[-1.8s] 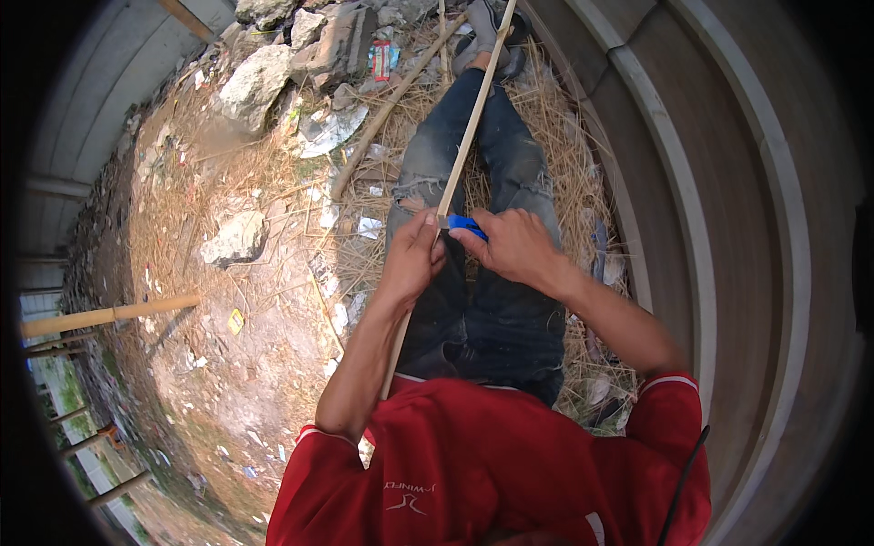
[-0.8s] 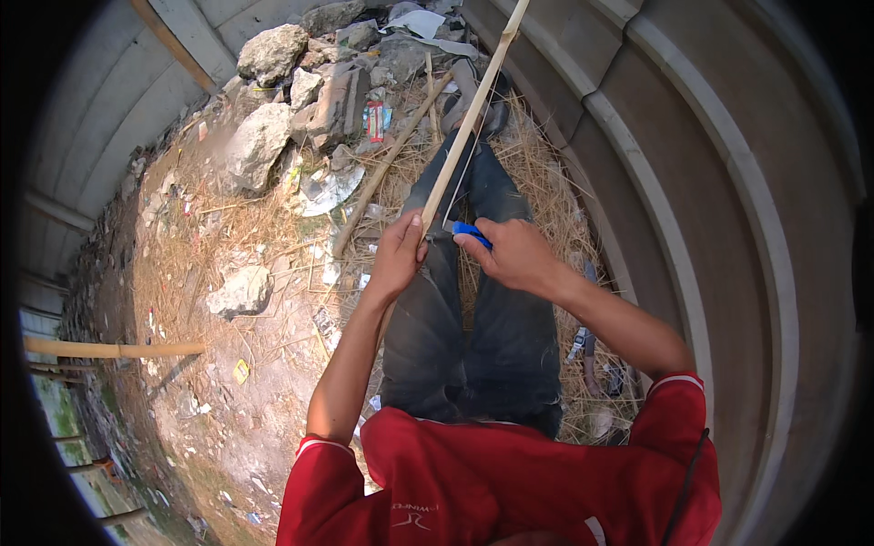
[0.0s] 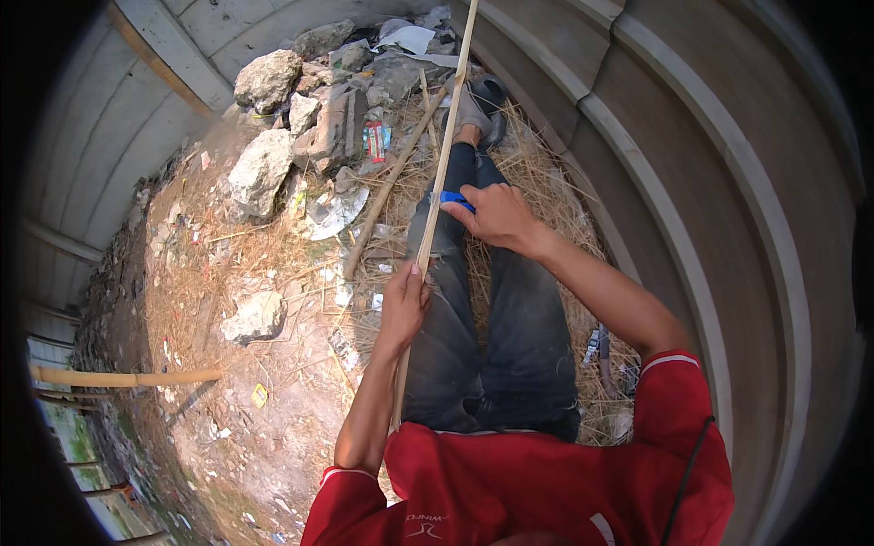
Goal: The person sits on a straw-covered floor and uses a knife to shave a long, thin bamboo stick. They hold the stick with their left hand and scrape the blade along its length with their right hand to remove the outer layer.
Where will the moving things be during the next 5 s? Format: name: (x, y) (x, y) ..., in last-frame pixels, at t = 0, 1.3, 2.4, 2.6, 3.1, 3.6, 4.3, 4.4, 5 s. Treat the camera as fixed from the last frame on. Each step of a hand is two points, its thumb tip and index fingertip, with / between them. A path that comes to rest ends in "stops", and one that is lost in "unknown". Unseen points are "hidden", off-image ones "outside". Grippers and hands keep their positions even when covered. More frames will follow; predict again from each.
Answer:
long thin bamboo stick: (436, 205) (442, 224) (482, 227) (491, 224) (491, 227) (450, 232) (429, 226) (424, 227) (479, 227)
blue utility knife: (457, 201) (541, 152) (535, 150) (544, 144) (547, 152) (543, 146) (437, 276) (434, 265) (522, 177)
left hand: (419, 270)/(437, 269) (414, 319)/(434, 315) (433, 322)/(449, 321) (429, 323)/(450, 329) (428, 329)/(447, 332) (415, 321)/(440, 321) (408, 284)/(421, 302) (405, 294)/(422, 307) (426, 323)/(448, 325)
right hand: (456, 189)/(478, 192) (534, 159)/(547, 184) (523, 153)/(542, 167) (535, 147)/(538, 176) (531, 151)/(537, 144) (539, 149)/(545, 168) (429, 285)/(454, 273) (433, 258)/(458, 252) (518, 148)/(524, 182)

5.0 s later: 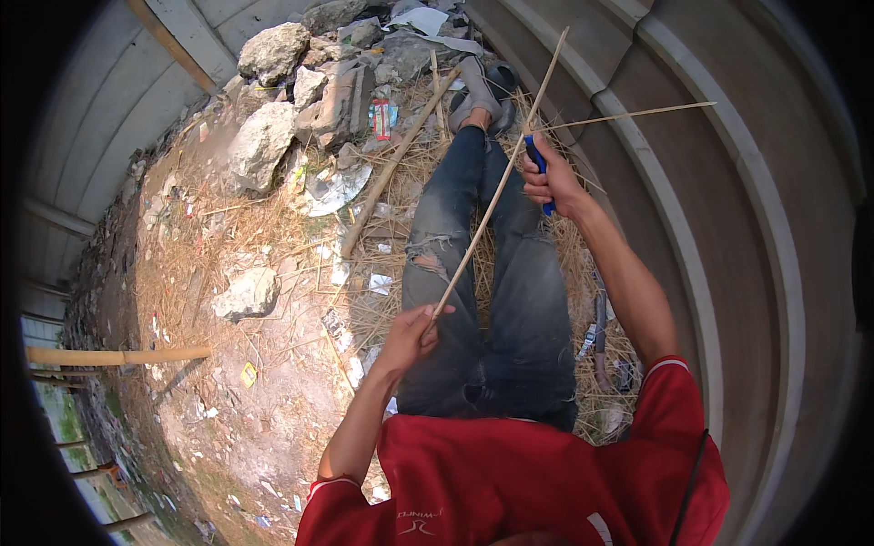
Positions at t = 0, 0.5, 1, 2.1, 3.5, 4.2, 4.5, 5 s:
long thin bamboo stick: (490, 212) (493, 216) (502, 211) (497, 207) (509, 239) (513, 241) (518, 243) (487, 211)
blue utility knife: (538, 165) (576, 182) (561, 143) (597, 133) (557, 179) (565, 173) (594, 157) (496, 266)
left hand: (430, 306)/(451, 310) (428, 312)/(448, 315) (433, 310)/(452, 313) (437, 312)/(453, 312) (445, 328)/(464, 334) (443, 330)/(460, 334) (445, 333)/(461, 335) (448, 287)/(454, 279)
right hand: (536, 136)/(539, 170) (557, 196)/(562, 202) (538, 153)/(547, 134) (578, 128)/(580, 142) (548, 182)/(562, 180) (554, 178)/(555, 169) (570, 148)/(569, 155) (485, 273)/(501, 269)

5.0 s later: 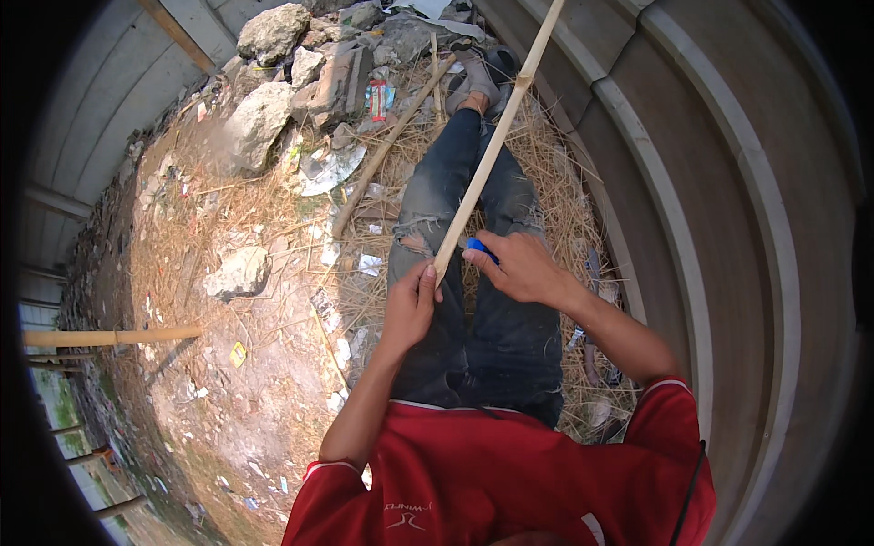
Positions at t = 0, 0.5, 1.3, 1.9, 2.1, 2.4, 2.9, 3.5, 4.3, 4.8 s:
long thin bamboo stick: (474, 192) (480, 218) (507, 240) (475, 192) (471, 187) (495, 207) (481, 211) (485, 213) (472, 204) (477, 206)
blue utility knife: (481, 248) (508, 207) (628, 129) (472, 248) (467, 233) (548, 145) (540, 151) (571, 148) (588, 135) (528, 181)
left hand: (431, 269)/(439, 261) (437, 291)/(444, 289) (404, 342)/(413, 335) (433, 264)/(446, 261) (431, 272)/(447, 274) (429, 301)/(446, 304) (411, 310)/(425, 310) (410, 314)/(430, 319) (393, 322)/(407, 318) (414, 301)/(419, 292)
right hand: (469, 255)/(486, 253) (497, 205)/(513, 214) (618, 122)/(622, 132) (470, 249)/(483, 248) (473, 222)/(487, 222) (538, 151)/(544, 161) (529, 155)/(544, 154) (545, 150)/(557, 146) (564, 114)/(564, 123) (499, 164)/(500, 175)

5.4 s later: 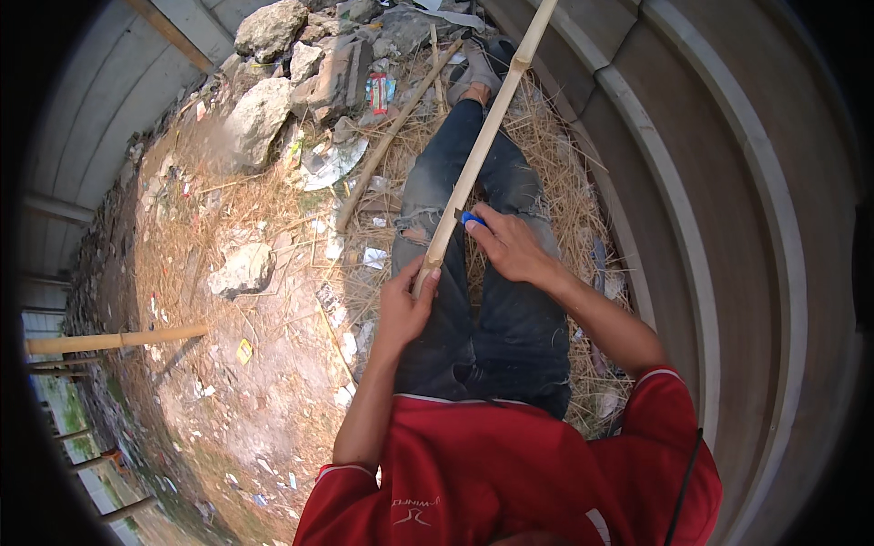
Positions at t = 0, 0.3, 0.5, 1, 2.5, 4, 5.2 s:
long thin bamboo stick: (462, 191) (453, 197) (458, 211) (458, 207) (490, 213) (483, 189) (426, 235)
blue utility knife: (472, 220) (451, 254) (476, 202) (486, 171) (510, 204) (517, 162) (526, 179)
left hand: (435, 273)/(430, 257) (432, 264)/(431, 248) (433, 279)/(431, 264) (430, 290)/(429, 274) (442, 310)/(455, 303) (440, 289)/(436, 270) (438, 212)/(440, 192)
right hand: (470, 223)/(479, 225) (449, 260)/(464, 250) (467, 216)/(479, 210) (487, 177)/(497, 177) (504, 214)/(522, 215) (513, 165)/(526, 172) (494, 157)/(489, 159)

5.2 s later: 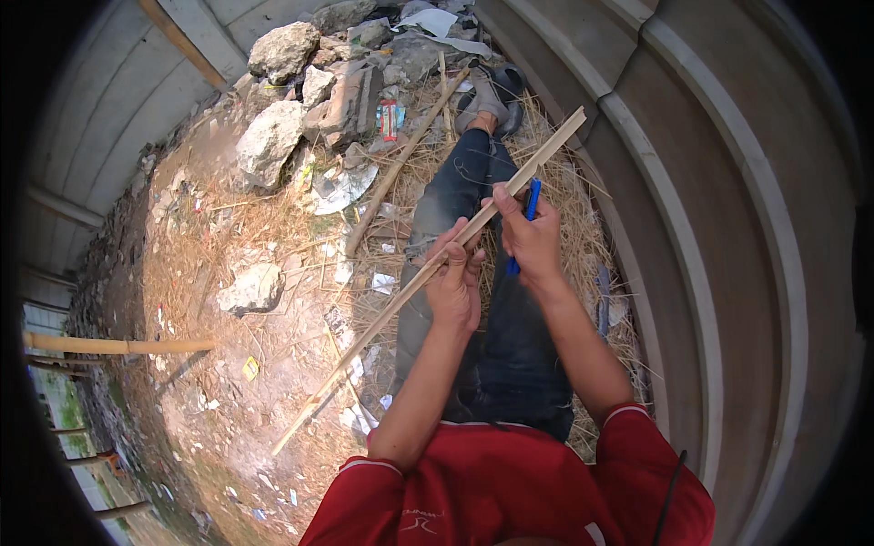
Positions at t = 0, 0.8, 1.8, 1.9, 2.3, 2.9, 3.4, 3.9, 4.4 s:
blue utility knife: (530, 212) (528, 204) (451, 228) (455, 220) (459, 240) (450, 233) (461, 244) (456, 236) (459, 243)
left hand: (446, 243)/(448, 223) (443, 293)/(443, 286) (436, 255)/(431, 264) (435, 253)/(432, 262) (440, 256)/(442, 271) (437, 255)/(436, 267) (444, 260)/(445, 279) (444, 260)/(436, 272) (445, 260)/(447, 278)
right hand: (499, 190)/(495, 192) (502, 203)/(506, 211) (463, 220)/(466, 222) (463, 214)/(465, 216) (452, 256)/(456, 255) (455, 242)/(455, 240) (460, 263)/(462, 264) (468, 238)/(470, 237) (465, 259)/(466, 260)

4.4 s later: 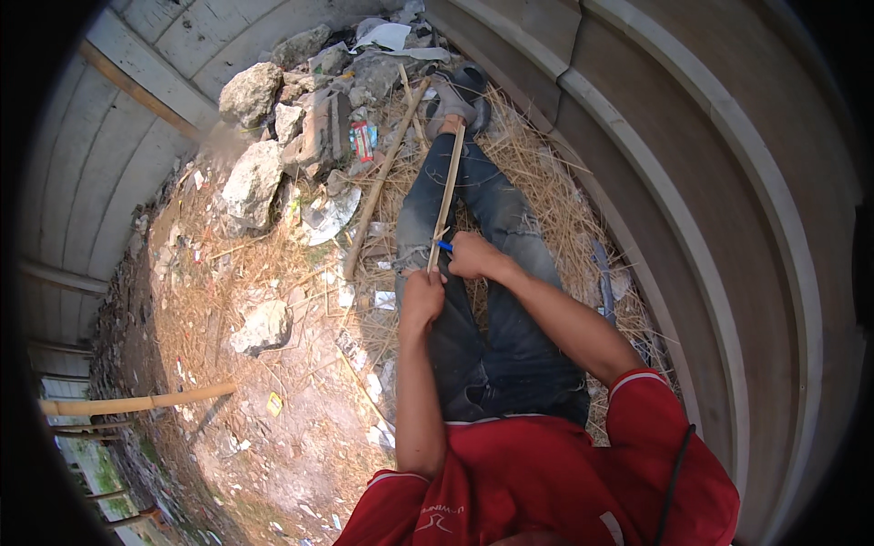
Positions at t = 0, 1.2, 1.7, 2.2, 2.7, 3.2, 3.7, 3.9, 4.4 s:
long thin bamboo stick: (432, 268) (456, 263) (455, 277) (448, 279) (465, 295) (445, 289) (434, 285) (435, 280) (437, 269)
blue utility knife: (447, 247) (483, 199) (498, 172) (490, 171) (515, 153) (522, 157) (531, 191) (558, 231) (470, 245)
thin bamboo sliver with a bent tip: hidden hidden hidden (470, 227) (470, 227) (580, 208) (563, 200) (556, 214) hidden
left hand: (435, 265)/(441, 282) (458, 266)/(453, 281) (453, 287)/(447, 302) (446, 289)/(448, 308) (457, 316)/(456, 331) (438, 313)/(441, 335) (436, 288)/(442, 311) (435, 286)/(442, 312) (438, 272)/(437, 289)
right hand: (455, 261)/(457, 262) (493, 198)/(495, 201) (502, 172)/(504, 173) (479, 183)/(487, 186) (525, 160)/(526, 154) (505, 175)/(515, 171) (536, 201)/(546, 203) (552, 237)/(566, 243) (462, 246)/(484, 248)

